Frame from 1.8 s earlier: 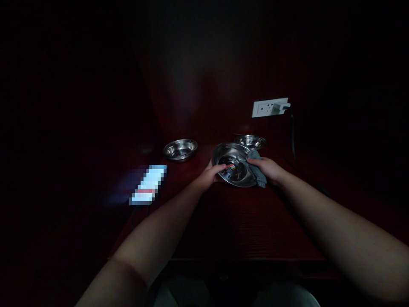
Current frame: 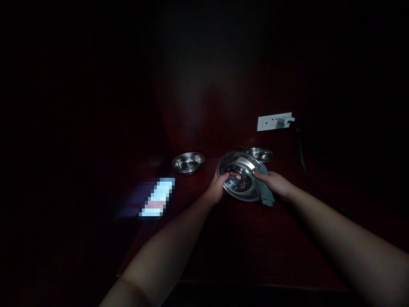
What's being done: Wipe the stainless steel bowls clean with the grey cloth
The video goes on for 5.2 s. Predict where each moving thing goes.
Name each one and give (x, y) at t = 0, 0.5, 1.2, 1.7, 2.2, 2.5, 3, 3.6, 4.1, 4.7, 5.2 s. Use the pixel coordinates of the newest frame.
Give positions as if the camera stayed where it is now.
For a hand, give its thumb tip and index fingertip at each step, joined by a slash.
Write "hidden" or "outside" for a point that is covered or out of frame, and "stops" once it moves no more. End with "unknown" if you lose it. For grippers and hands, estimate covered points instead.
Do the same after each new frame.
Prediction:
stainless steel bowl with sticker: (240, 177) (248, 193) (241, 176) (239, 177) (241, 179) (241, 180) (245, 188) (243, 179) (239, 178) (243, 184) (239, 177)
grey cloth: (264, 186) (272, 192) (264, 183) (265, 185) (265, 185) (265, 186) (269, 188) (267, 184) (264, 187) (266, 187) (263, 184)
left hand: (229, 173)/(227, 164) (228, 179)/(237, 185) (229, 173)/(228, 165) (229, 173)/(229, 169) (228, 173)/(232, 170) (229, 173)/(231, 169) (226, 173)/(238, 177) (221, 170)/(230, 167) (230, 176)/(226, 167) (226, 174)/(234, 176) (231, 176)/(228, 167)

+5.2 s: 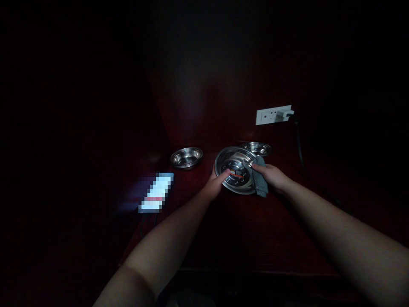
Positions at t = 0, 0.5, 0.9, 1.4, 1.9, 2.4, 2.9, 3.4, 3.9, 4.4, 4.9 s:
stainless steel bowl with sticker: (236, 171) (237, 172) (237, 174) (238, 174) (241, 179) (244, 186) stops
grey cloth: (260, 177) (260, 179) (261, 179) (261, 179) (263, 182) (265, 184) (264, 182) stops
left hand: (229, 170)/(226, 162) (228, 169)/(228, 165) (226, 168)/(228, 164) (227, 168)/(229, 164) (223, 167)/(232, 169) (225, 169)/(234, 177) (223, 168)/(235, 173) stops

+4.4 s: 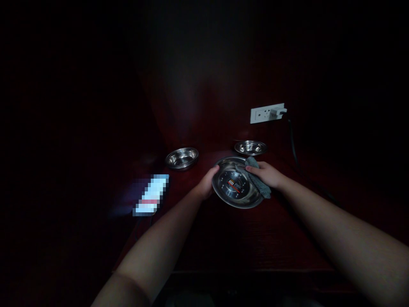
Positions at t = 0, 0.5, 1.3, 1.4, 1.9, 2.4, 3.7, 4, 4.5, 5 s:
stainless steel bowl with sticker: (238, 182) (238, 183) (238, 182) (239, 182) (239, 183) (239, 182) (235, 169) (235, 172) (240, 179) (235, 175)
left hand: (219, 166)/(231, 168) (219, 165)/(231, 169) (218, 165)/(231, 168) (218, 165)/(231, 168) (218, 165)/(231, 168) (218, 165)/(231, 168) (228, 172)/(221, 156) (221, 170)/(222, 162) (220, 170)/(228, 168) (212, 163)/(229, 165)
right hand: (244, 168)/(244, 172) (245, 169)/(245, 172) (244, 171)/(244, 172) (245, 171)/(244, 172) (244, 170)/(244, 172) (244, 169)/(244, 172) (248, 163)/(247, 166) (247, 164)/(246, 167) (247, 166)/(246, 169) (248, 160)/(247, 165)

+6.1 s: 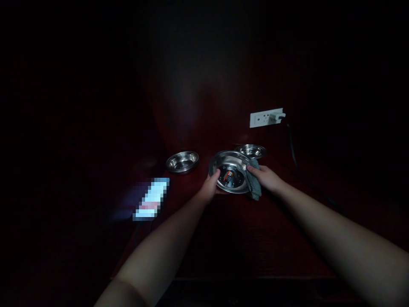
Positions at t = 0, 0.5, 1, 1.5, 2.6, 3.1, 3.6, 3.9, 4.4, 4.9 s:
stainless steel bowl with sticker: (231, 172) (234, 174) (233, 175) (233, 175) (233, 176) (234, 178) (238, 186) (242, 197) (236, 174) (234, 174)
grey cloth: (254, 180) (256, 180) (255, 180) (255, 180) (254, 182) (255, 183) (259, 186) (262, 189) (258, 178) (257, 181)
left hand: (220, 169)/(218, 166) (215, 167)/(226, 169) (215, 167)/(223, 167) (215, 167)/(225, 167) (216, 167)/(223, 165) (217, 168)/(226, 169) (216, 168)/(230, 173) (220, 170)/(236, 179) (212, 166)/(228, 166) (222, 171)/(224, 168)
right hand: (247, 167)/(245, 172) (247, 167)/(246, 171) (247, 167)/(245, 172) (252, 162)/(246, 170) (248, 166)/(244, 174) (248, 167)/(245, 175) (246, 170)/(244, 177) (244, 176)/(242, 182) (251, 163)/(249, 168) (249, 165)/(248, 171)

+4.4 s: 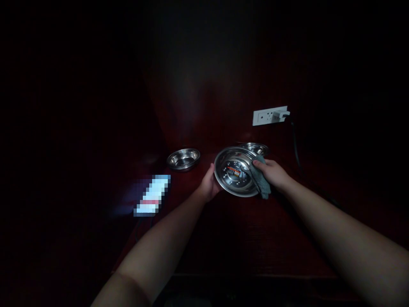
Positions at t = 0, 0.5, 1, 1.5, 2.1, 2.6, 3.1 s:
stainless steel bowl with sticker: (238, 172) (236, 173) (237, 175) (239, 179) (237, 172) (235, 173) (243, 181)
left hand: (213, 164)/(229, 165) (224, 169)/(226, 166) (221, 168)/(227, 166) (219, 167)/(231, 169) (226, 172)/(222, 162) stops
right hand: (253, 162)/(250, 167) (251, 164)/(250, 170) (251, 165)/(249, 170) (251, 165)/(248, 169) (251, 164)/(249, 170) (255, 161)/(252, 169) (258, 156)/(258, 161)

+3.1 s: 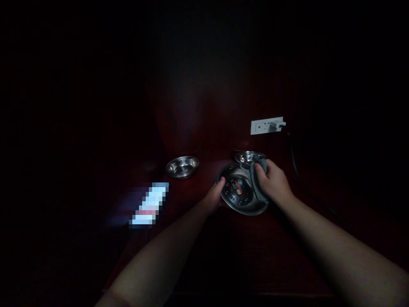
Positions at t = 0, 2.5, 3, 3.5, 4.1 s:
grey cloth: (258, 179) (240, 182) (236, 195) (241, 200) (247, 177)
right hand: (256, 166)/(257, 170) (239, 184)/(235, 184) (235, 196)/(235, 198) (237, 201)/(242, 202) (242, 187)/(239, 178)

